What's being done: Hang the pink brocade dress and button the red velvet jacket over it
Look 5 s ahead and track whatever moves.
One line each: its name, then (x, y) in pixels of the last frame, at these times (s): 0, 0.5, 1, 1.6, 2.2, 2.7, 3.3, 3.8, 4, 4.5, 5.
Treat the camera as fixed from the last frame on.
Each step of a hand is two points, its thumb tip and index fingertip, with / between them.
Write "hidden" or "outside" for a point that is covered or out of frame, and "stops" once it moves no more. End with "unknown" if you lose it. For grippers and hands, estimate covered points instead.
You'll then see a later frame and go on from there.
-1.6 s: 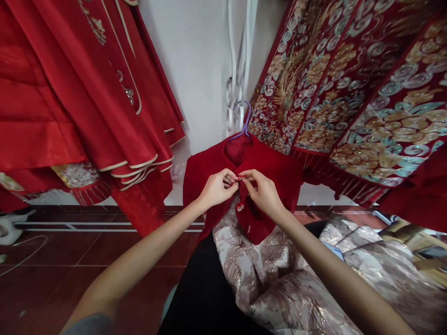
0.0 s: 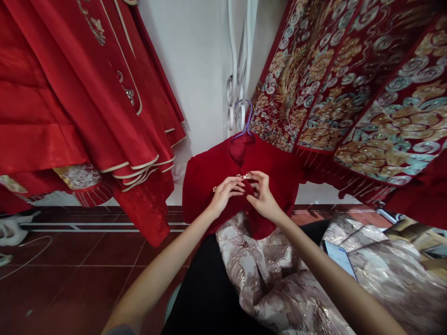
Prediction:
left hand: (235, 183)/(242, 181) (223, 189)/(238, 191) (222, 200)/(216, 198) (220, 198)/(215, 191) (220, 194)/(217, 188) (217, 193)/(217, 189) (215, 231)/(213, 227) (246, 250)/(249, 242) (239, 240)/(242, 238) (222, 225)/(213, 217) (227, 223)/(223, 218)
right hand: (248, 196)/(254, 175) (233, 201)/(232, 195) (225, 206)/(229, 201) (222, 194)/(224, 192) (221, 191)/(222, 189) (221, 189)/(221, 189) (239, 221)/(241, 215) (264, 213)/(261, 208) (246, 223)/(245, 217) (236, 222)/(237, 217) (231, 219)/(230, 216)

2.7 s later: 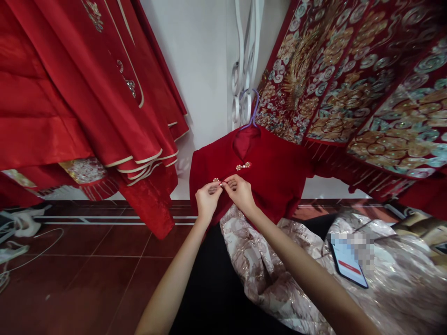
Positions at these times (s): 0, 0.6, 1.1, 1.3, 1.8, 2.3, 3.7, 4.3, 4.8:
left hand: (221, 187)/(221, 183) (219, 225)/(218, 221) (251, 244)/(254, 236) (244, 234)/(247, 232) (227, 218)/(217, 211) (231, 217)/(228, 212) (233, 216)/(232, 214) (222, 188)/(223, 189) (225, 184)/(227, 186)
right hand: (225, 183)/(225, 183) (243, 215)/(246, 209) (271, 207)/(266, 202) (251, 217)/(250, 211) (241, 216)/(241, 212) (236, 213)/(235, 210) (239, 217)/(238, 212) (251, 217)/(248, 216) (251, 216)/(248, 215)

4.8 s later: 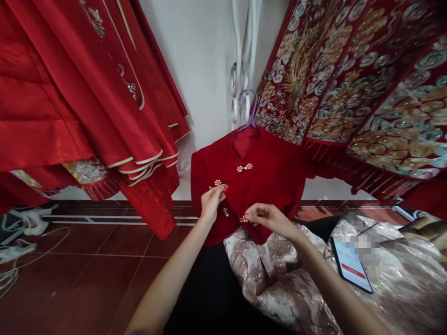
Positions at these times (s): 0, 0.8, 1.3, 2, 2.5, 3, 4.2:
pink brocade dress: (279, 274) (279, 274) (279, 274) (279, 274) (264, 247) (264, 247) (270, 253)
red velvet jacket: (249, 183) (253, 184) (250, 188) (251, 152) (308, 203) (290, 223) hidden
purple clothes hanger: (251, 123) (251, 123) (251, 123) (251, 123) (249, 133) (249, 133) (246, 140)
left hand: (224, 185)/(226, 187) (250, 169)/(250, 169) (236, 170)/(233, 170) (210, 155)/(206, 158) (207, 149)/(208, 151) (207, 146)/(206, 155) (226, 171)/(224, 173)
right hand: (249, 217)/(247, 216) (271, 211)/(268, 208) (241, 154)/(257, 147) (287, 153)/(290, 150) (283, 160)/(284, 161) (292, 152)/(289, 153) (306, 163)/(305, 164)

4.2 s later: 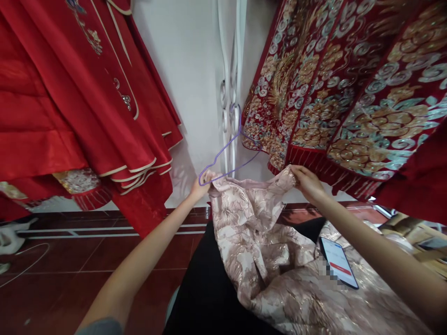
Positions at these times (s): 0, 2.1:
left hand: (218, 177)/(217, 179) (199, 169)/(200, 168)
right hand: (290, 168)/(290, 170) (270, 148)/(272, 155)

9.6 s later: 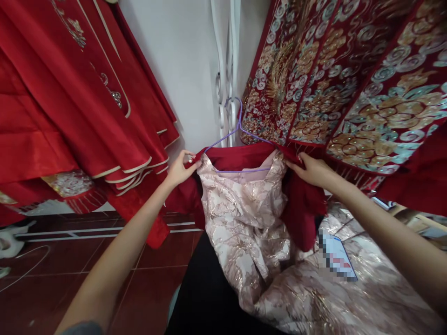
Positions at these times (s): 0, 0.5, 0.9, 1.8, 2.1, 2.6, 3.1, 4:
red velvet jacket: (244, 158) (245, 163) (255, 193) (247, 196) (245, 196) (246, 195) (243, 181) (244, 182)
left hand: (196, 162)/(194, 157) (234, 178)/(235, 177) (227, 179)/(225, 175) (236, 178)/(234, 177) (238, 178)/(234, 179) (235, 178)/(239, 176) (228, 196)/(233, 193) (211, 194)/(206, 187)
right hand: (289, 164)/(292, 161) (243, 176)/(244, 178) (246, 181)/(251, 173) (239, 175)/(235, 173) (239, 176)/(237, 171) (240, 177)/(239, 165) (242, 206)/(242, 195) (217, 191)/(216, 186)

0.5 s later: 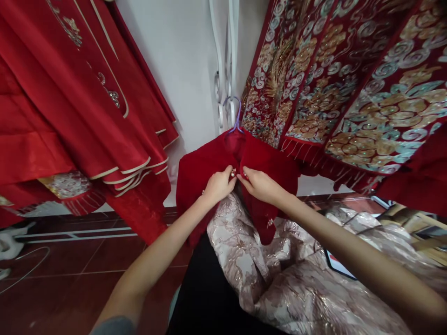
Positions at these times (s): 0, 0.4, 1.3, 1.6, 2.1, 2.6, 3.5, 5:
red velvet jacket: (244, 163) (255, 193) (247, 196) (245, 196) (246, 195) (243, 181) (244, 182) (241, 185)
left hand: (234, 178)/(234, 176) (227, 179)/(225, 175) (236, 178)/(233, 177) (238, 178)/(234, 179) (235, 178)/(238, 176) (228, 197)/(233, 193) (211, 194)/(205, 187) (212, 228)/(213, 221)
right hand: (242, 176)/(244, 178) (246, 181)/(250, 173) (239, 175)/(234, 173) (239, 176)/(237, 171) (240, 177)/(239, 165) (242, 207)/(242, 195) (217, 191)/(215, 186) (235, 221)/(236, 215)

